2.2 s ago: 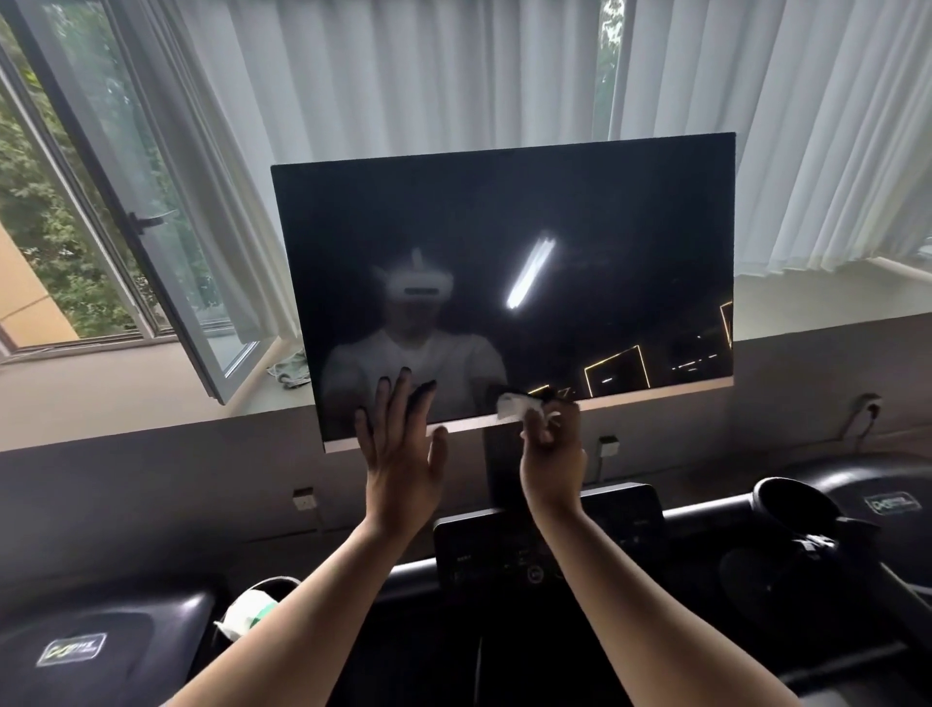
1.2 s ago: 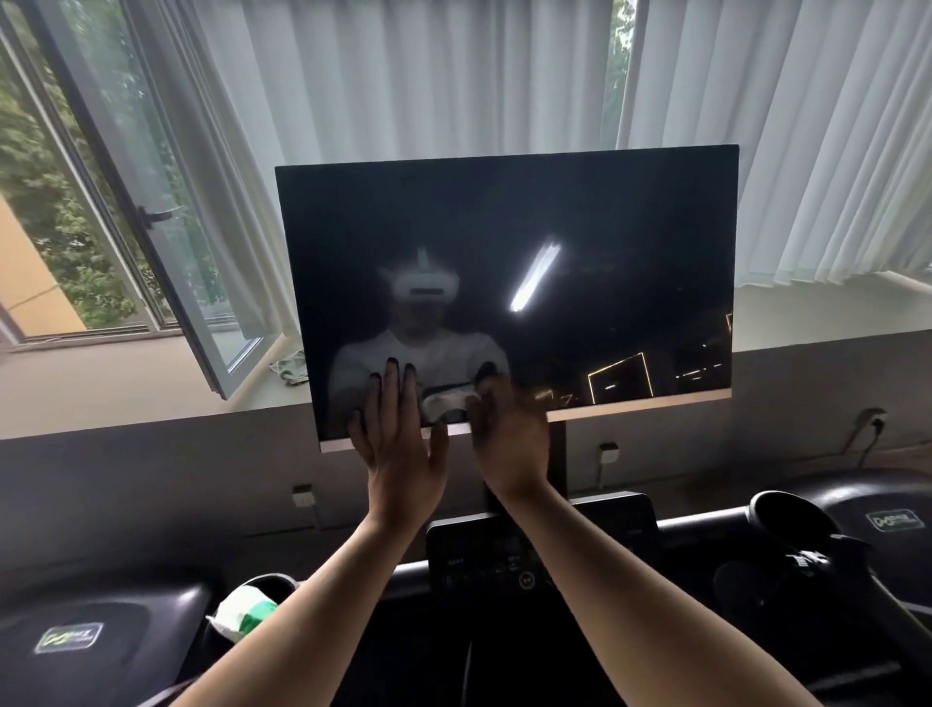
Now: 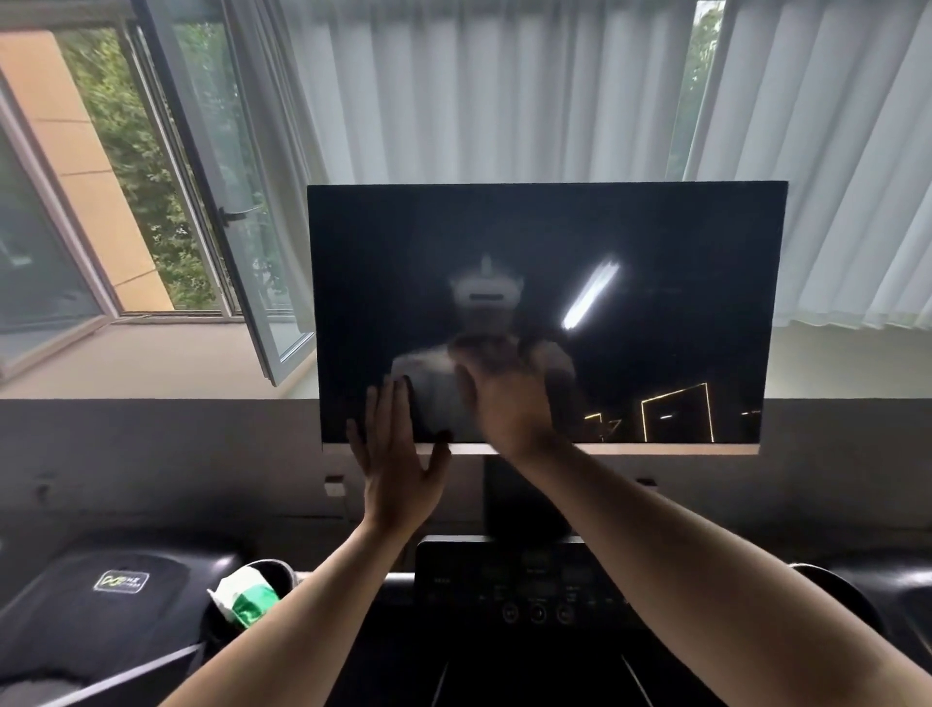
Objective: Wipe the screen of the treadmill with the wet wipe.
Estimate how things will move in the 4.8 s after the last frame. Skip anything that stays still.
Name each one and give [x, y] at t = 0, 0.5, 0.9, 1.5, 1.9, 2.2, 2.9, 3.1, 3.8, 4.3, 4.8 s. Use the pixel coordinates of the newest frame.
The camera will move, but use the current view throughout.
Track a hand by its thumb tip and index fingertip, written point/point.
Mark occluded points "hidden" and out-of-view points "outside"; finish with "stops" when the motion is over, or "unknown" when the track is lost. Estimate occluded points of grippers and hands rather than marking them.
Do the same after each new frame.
white wet wipe: [434, 360] [478, 284] [447, 274] [431, 182] [468, 160] [557, 168] [561, 171] [532, 162] [638, 165] [722, 168] [755, 177]
left hand: [443, 439]/[398, 384] [470, 360]/[434, 308] [451, 313]/[421, 267] [453, 231]/[431, 195] [487, 205]/[485, 184] [495, 229]/[480, 177] [527, 218]/[522, 177] [548, 204]/[541, 184] [641, 230]/[627, 188] [631, 242]/[622, 185] [619, 258]/[616, 182]
right hand: [464, 371]/[456, 352] [523, 289]/[512, 263] [483, 303]/[471, 278] [476, 240]/[452, 195] [498, 216]/[476, 175] [593, 205]/[588, 184] [600, 188]/[588, 200] [568, 202]/[557, 203] [671, 206]/[665, 182] [740, 222]/[748, 180] [768, 231]/[756, 216]

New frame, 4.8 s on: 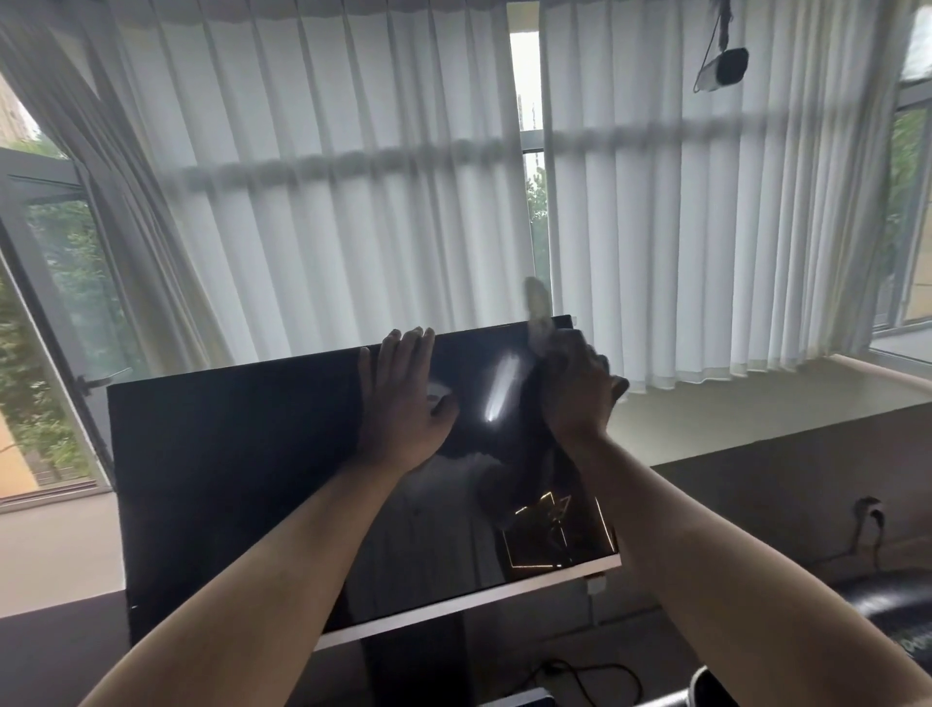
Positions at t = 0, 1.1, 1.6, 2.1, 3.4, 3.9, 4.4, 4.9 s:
white wet wipe: [540, 315] [395, 388] [546, 364] [522, 366] [438, 416] [442, 426] [566, 410] [561, 407]
left hand: [446, 399]/[427, 334] [419, 427]/[365, 364] [433, 446]/[397, 389] [450, 461]/[415, 405] [448, 481]/[411, 420] [443, 493]/[406, 429] [436, 501]/[404, 432] [439, 506]/[404, 439]
right hand: [563, 357]/[552, 345] [434, 429]/[415, 401] [553, 425]/[552, 372] [551, 435]/[545, 371] [474, 472]/[466, 410] [464, 490]/[464, 423] [559, 482]/[578, 418] [567, 483]/[577, 416]

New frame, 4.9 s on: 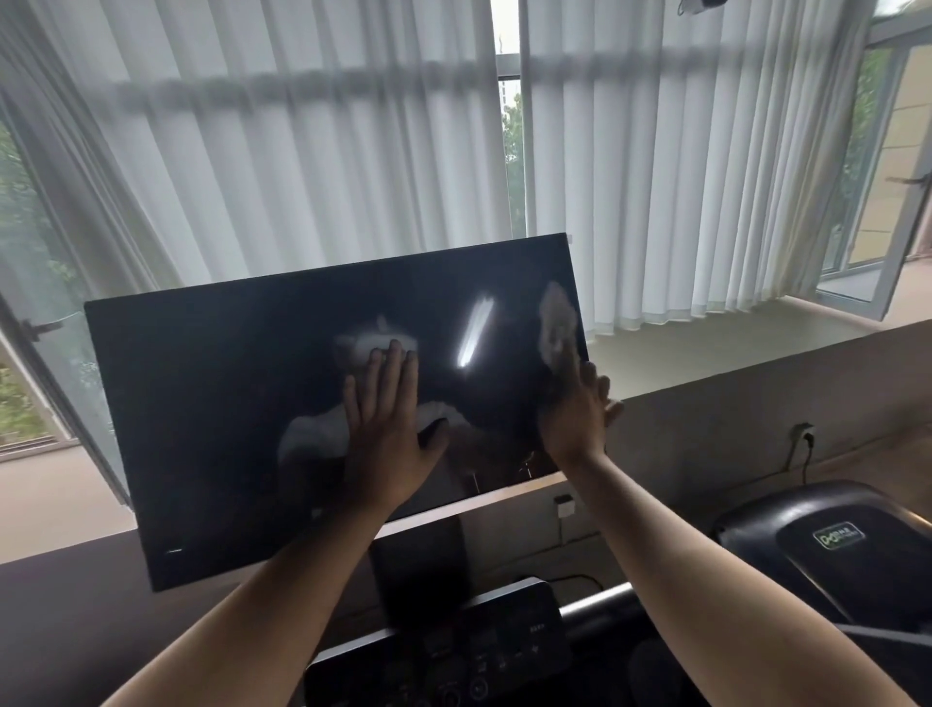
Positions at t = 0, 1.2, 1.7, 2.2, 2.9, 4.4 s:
white wet wipe: [556, 325] [451, 392] [504, 379] [541, 370] [557, 389] [559, 465]
left hand: [442, 419]/[405, 357] [464, 450]/[423, 402] [468, 450]/[426, 392] [472, 461]/[434, 404] [474, 481]/[448, 415] [470, 499]/[455, 434]
right hand: [561, 396]/[571, 333] [489, 442]/[482, 381] [513, 433]/[518, 376] [540, 428]/[556, 372] [558, 451]/[572, 385] [555, 475]/[554, 473]

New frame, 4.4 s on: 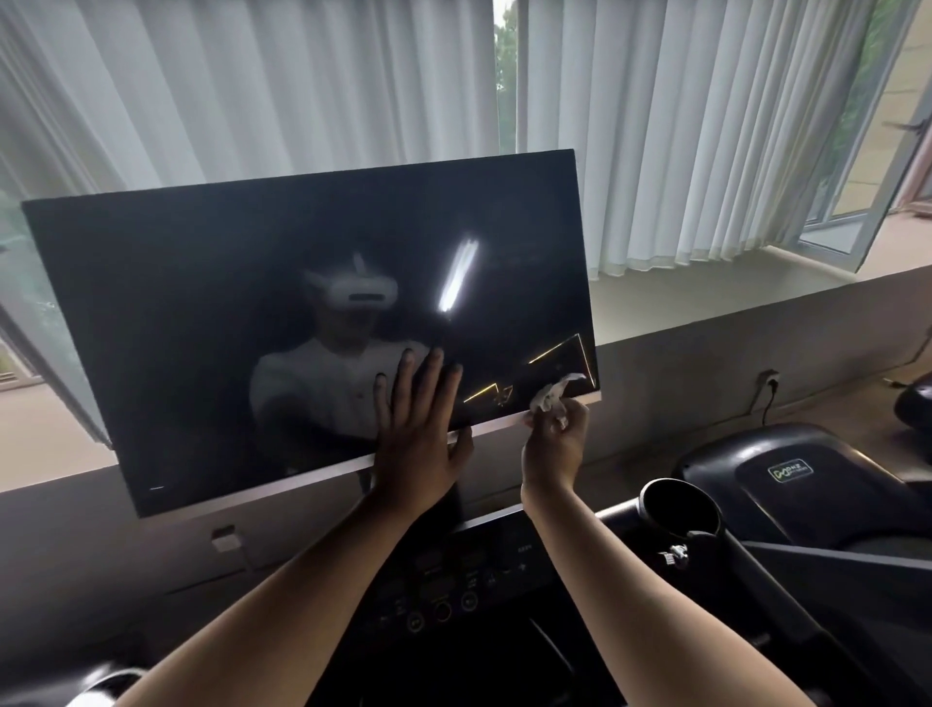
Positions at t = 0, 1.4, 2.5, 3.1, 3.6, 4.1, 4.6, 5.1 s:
white wet wipe: [553, 396] [577, 380] [557, 385] [539, 388] [532, 389] [514, 401] [421, 416] [410, 423]
left hand: [465, 429]/[450, 364] [514, 462]/[526, 410] [505, 471]/[513, 423] [453, 480]/[465, 422] [433, 493]/[442, 432] [387, 504]/[394, 444] [379, 508]/[384, 448] [327, 532]/[335, 469]
right hand: [549, 407]/[548, 404] [559, 398]/[558, 399] [537, 404]/[542, 405] [518, 410]/[517, 411] [514, 411]/[506, 411] [493, 415]/[490, 420] [416, 453]/[429, 447] [387, 445]/[391, 439]

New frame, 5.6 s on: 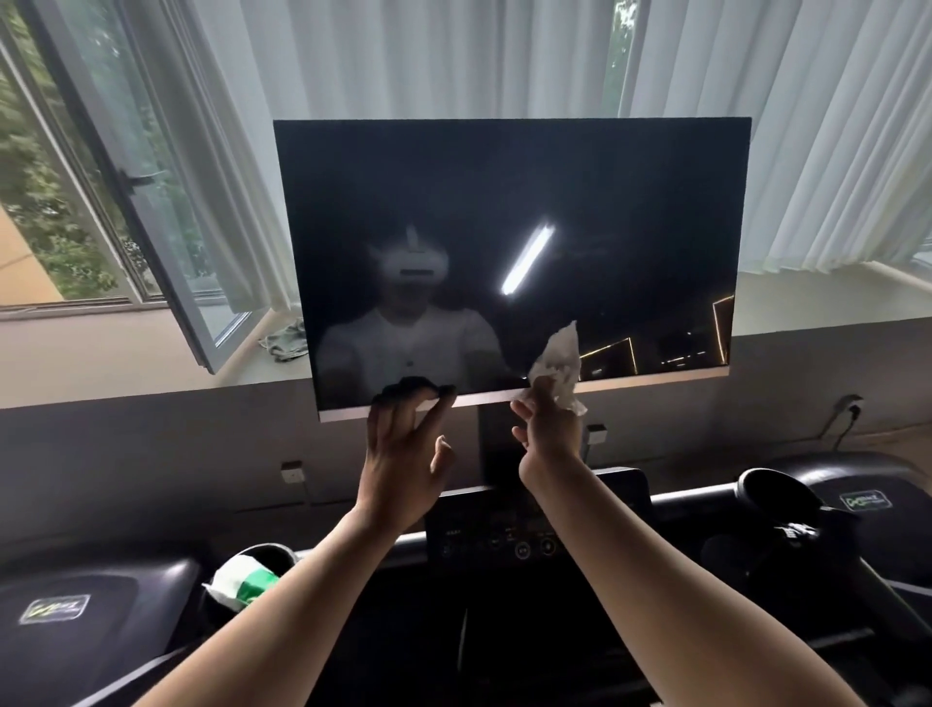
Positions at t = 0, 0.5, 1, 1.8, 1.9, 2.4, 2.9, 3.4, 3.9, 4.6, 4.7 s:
white wet wipe: [558, 366] [488, 364] [413, 375] [334, 378] [330, 378] [318, 298] [289, 54] [281, 88] [282, 86] [308, 94] [329, 99]
left hand: [435, 443]/[446, 389] [397, 410]/[324, 364] [387, 412]/[322, 365] [323, 415]/[310, 372] [313, 404]/[306, 376] [292, 310]/[284, 296] [278, 160]/[261, 112] [265, 130]/[259, 103] [291, 138]/[294, 112] [304, 153]/[306, 131] [305, 154]/[295, 117]
right hand: [536, 378]/[525, 386] [473, 386]/[469, 403] [399, 395]/[415, 403] [315, 398]/[312, 428] [309, 399]/[303, 419] [325, 305]/[332, 306] [315, 73]/[315, 102] [313, 121]/[306, 141] [299, 114]/[289, 112] [344, 115]/[350, 142] [358, 114]/[359, 142]

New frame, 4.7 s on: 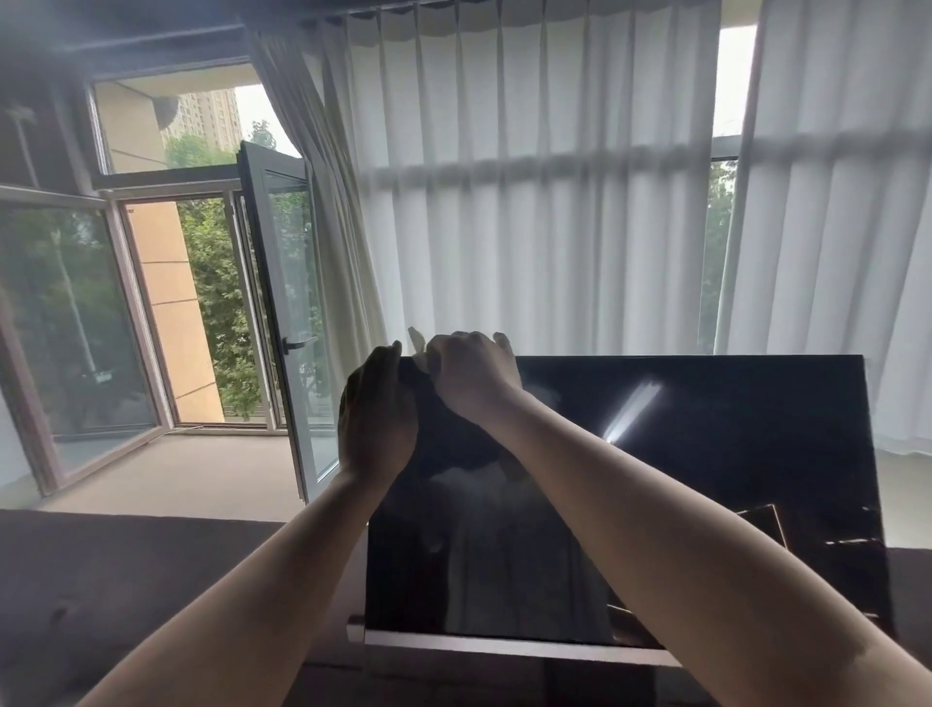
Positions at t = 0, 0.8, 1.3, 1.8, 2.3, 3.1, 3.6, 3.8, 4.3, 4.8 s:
white wet wipe: [418, 344] [438, 344] [485, 347] [531, 348] [539, 343] [578, 342] [571, 345] [600, 344] [657, 344] [640, 343]
left hand: [394, 382]/[393, 351] [417, 384]/[421, 356] [450, 370]/[448, 356] [477, 385]/[466, 354] [506, 387]/[498, 356] [521, 389]/[515, 352] [523, 391]/[515, 355] [528, 391]/[517, 355] [571, 394]/[558, 353] [619, 391]/[610, 364]
right hand: [440, 354]/[439, 375] [464, 353]/[457, 371] [503, 351]/[504, 361] [555, 362]/[552, 364] [571, 378]/[561, 366] [602, 371]/[593, 372] [598, 367]/[591, 359] [625, 360]/[614, 358] [682, 362]/[669, 360] [671, 373]/[655, 366]

